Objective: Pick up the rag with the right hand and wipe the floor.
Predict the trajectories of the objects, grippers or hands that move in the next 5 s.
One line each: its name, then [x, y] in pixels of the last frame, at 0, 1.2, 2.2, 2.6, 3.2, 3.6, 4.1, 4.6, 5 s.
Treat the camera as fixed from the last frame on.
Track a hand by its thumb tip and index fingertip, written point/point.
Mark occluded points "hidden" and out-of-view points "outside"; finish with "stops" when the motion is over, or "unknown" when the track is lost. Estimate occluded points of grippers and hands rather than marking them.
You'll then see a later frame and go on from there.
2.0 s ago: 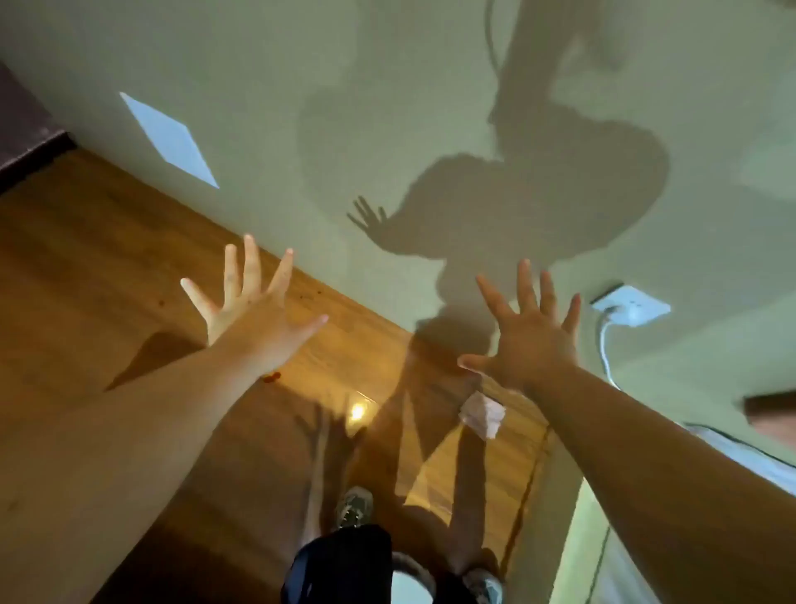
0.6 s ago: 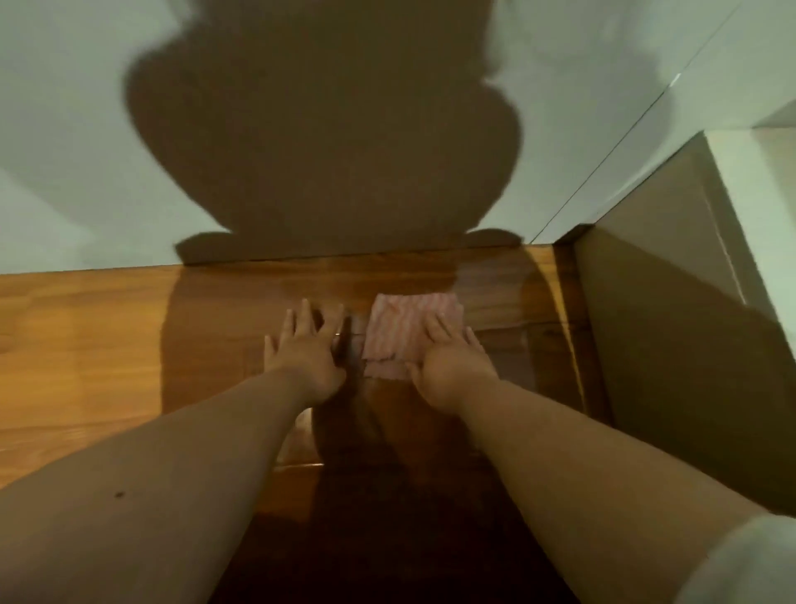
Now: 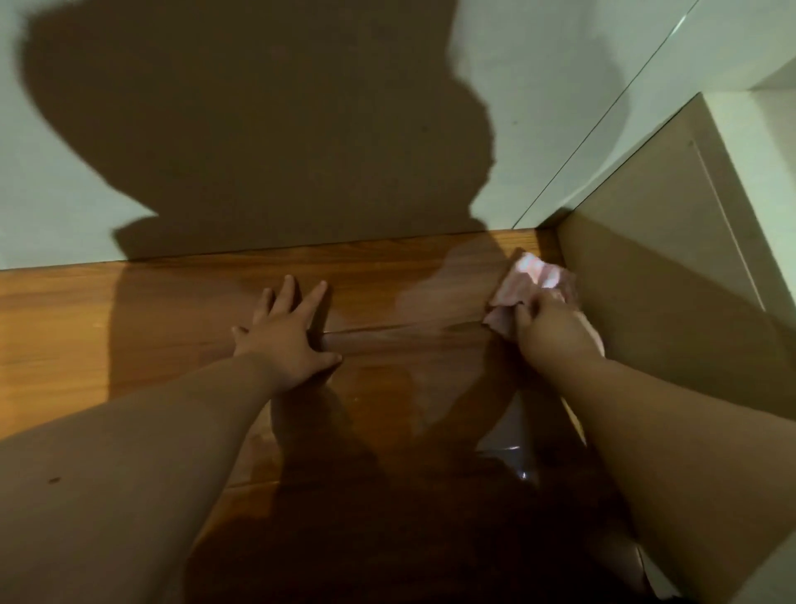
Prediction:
pink striped rag: [531, 296] [471, 276] [560, 370] [564, 455] [579, 517] outside outside outside outside
left hand: [342, 354]/[324, 275] [351, 351]/[325, 275] [345, 513]/[332, 418] [342, 558]/[332, 461] [341, 575]/[337, 475] outside/[338, 509] outside/[323, 569] outside/[302, 550] outside/[330, 573]
right hand: [523, 303]/[537, 295] [452, 296]/[448, 257] [544, 417]/[552, 353] [555, 466]/[541, 425] [568, 544]/[556, 513] outside outside outside outside

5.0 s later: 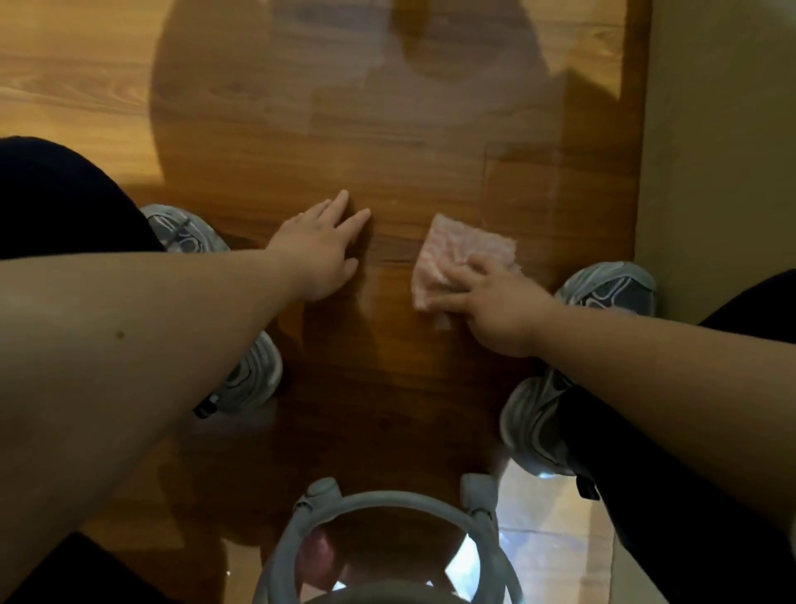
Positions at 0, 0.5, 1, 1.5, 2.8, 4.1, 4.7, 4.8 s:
pink striped rag: [460, 265] [451, 346] [429, 401] [400, 294] [333, 215] [336, 271] [321, 316] [387, 385]
left hand: [360, 256]/[366, 204] [422, 390]/[469, 372] [400, 440]/[450, 425] [403, 334]/[433, 297] [362, 245]/[343, 194] [366, 299]/[344, 254] [347, 346]/[321, 301] [397, 423]/[403, 372]
right hand: [460, 310]/[420, 289] [566, 171]/[558, 138] [529, 183]/[528, 150] [540, 218]/[534, 172] [499, 152]/[507, 111] [521, 230]/[519, 187] [499, 240]/[498, 199] [496, 239]/[494, 197]

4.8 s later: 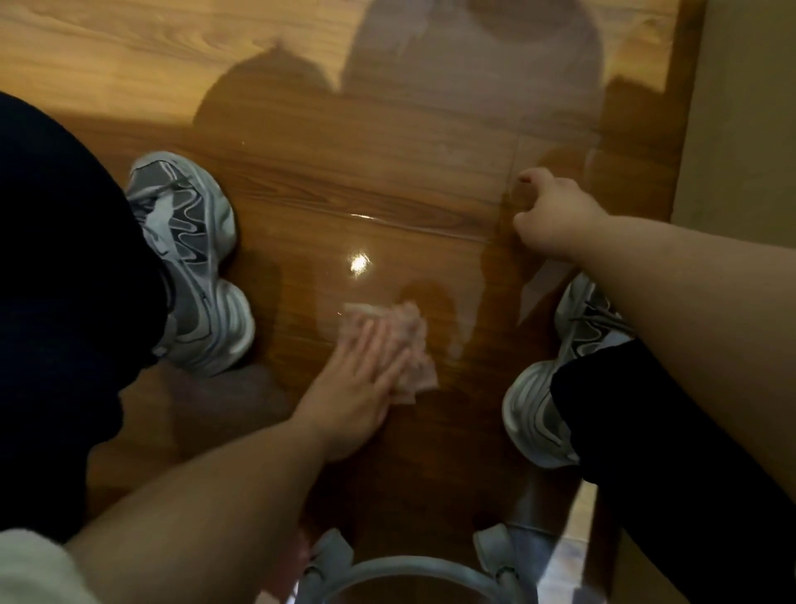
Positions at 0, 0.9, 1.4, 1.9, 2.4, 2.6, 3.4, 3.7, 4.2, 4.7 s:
pink striped rag: [389, 350] [267, 241] [396, 258] [289, 156] [224, 154] [366, 173] [322, 147] [204, 138] [216, 105] [343, 74]
left hand: [394, 391]/[407, 338] [292, 257]/[263, 221] [394, 286]/[407, 239] [323, 165]/[298, 128] [259, 150]/[217, 133] [396, 204]/[396, 155] [343, 171]/[331, 126] [240, 134]/[197, 117] [248, 111]/[214, 83] [357, 98]/[366, 56]
right hand: [520, 212]/[522, 171] [388, 171]/[388, 145] [455, 204]/[439, 166] [484, 249]/[492, 176] [434, 170]/[445, 107] [436, 123]/[443, 68] [448, 158]/[449, 104] [453, 159]/[456, 107] [436, 100]/[442, 52] [460, 90]/[475, 49]

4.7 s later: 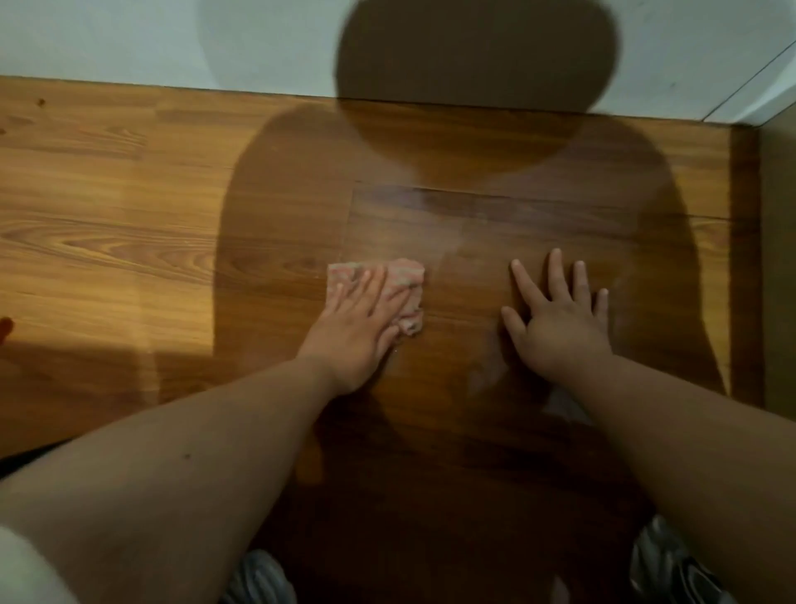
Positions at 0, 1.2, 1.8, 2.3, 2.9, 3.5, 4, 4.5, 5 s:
pink striped rag: [377, 296] [461, 264] [463, 249] [430, 201] [498, 206] [634, 170] [722, 155] [716, 161] [484, 177]
left hand: [393, 320]/[400, 275] [479, 289]/[502, 255] [479, 277]/[505, 248] [461, 218]/[459, 180] [500, 189]/[513, 138] [320, 178]/[289, 156] [426, 192]/[410, 156] [425, 190]/[408, 154] [510, 247]/[527, 207]
right hand: [502, 304]/[514, 259] [514, 270]/[523, 231] [528, 254]/[543, 219] [532, 228]/[545, 199] [572, 203]/[593, 180] [587, 160]/[637, 154] [685, 144]/[707, 137] [683, 142]/[719, 144] [602, 185]/[619, 155]

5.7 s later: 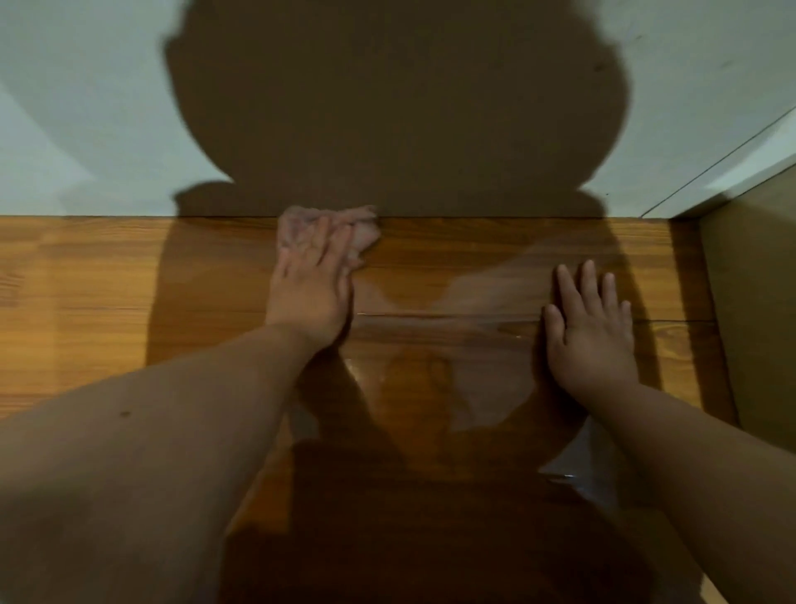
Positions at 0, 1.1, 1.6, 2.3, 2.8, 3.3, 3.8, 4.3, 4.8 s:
pink striped rag: [325, 239] [363, 356] [339, 487] outside [88, 581] outside outside outside outside
left hand: [341, 262]/[338, 218] [361, 408]/[388, 368] [352, 571]/[379, 511] outside outside/[122, 556] outside outside outside outside
right hand: [549, 303]/[563, 266] [461, 331]/[462, 290] [458, 432]/[457, 374] [417, 523]/[408, 456] [424, 534]/[415, 467] [447, 571]/[437, 494] outside/[444, 536] outside/[478, 548] outside/[484, 569]

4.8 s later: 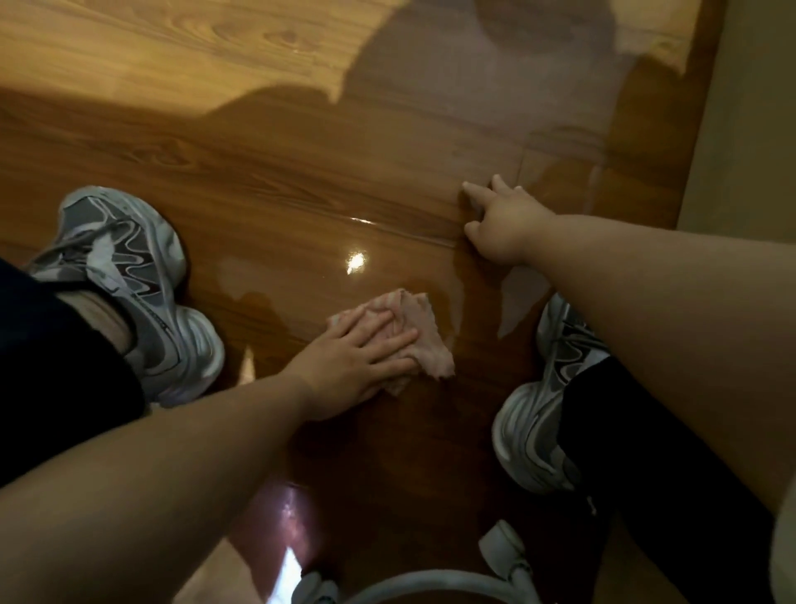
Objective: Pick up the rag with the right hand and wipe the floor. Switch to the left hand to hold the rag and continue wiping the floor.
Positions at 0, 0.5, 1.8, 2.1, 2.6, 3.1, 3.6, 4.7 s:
pink striped rag: [398, 338] [454, 240] [608, 129] [649, 96] [673, 49] [674, 43] [498, 87] [452, 44]
left hand: [387, 386]/[417, 354] [442, 189]/[448, 181] [443, 71]/[452, 29] [413, 71]/[383, 24] [422, 56]/[406, 3] [417, 62]/[407, 9] [392, 115]/[394, 80] [418, 55]/[408, 48]
right hand: [466, 220]/[465, 180] [491, 176]/[492, 182] [544, 150]/[575, 100] [612, 99]/[632, 64] [630, 44]/[664, 11] [622, 38]/[663, 12] [502, 111]/[499, 55] [463, 48]/[451, 21]

